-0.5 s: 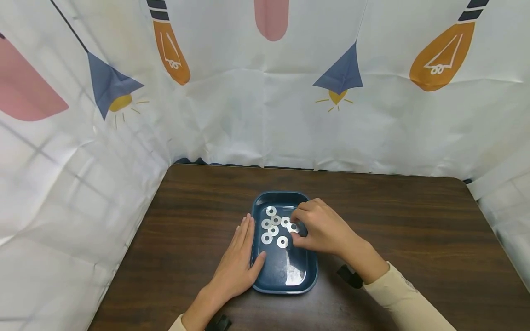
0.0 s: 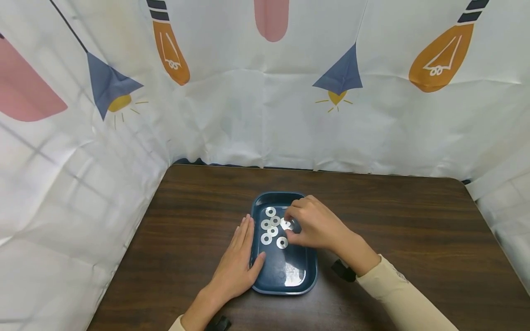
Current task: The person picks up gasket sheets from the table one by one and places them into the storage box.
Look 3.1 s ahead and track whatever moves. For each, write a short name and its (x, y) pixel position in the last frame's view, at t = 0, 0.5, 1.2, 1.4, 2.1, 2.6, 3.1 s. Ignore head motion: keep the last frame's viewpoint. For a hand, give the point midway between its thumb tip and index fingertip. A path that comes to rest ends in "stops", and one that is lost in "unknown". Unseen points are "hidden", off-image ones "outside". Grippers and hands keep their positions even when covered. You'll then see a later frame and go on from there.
right hand: (274, 229) (269, 224) stops

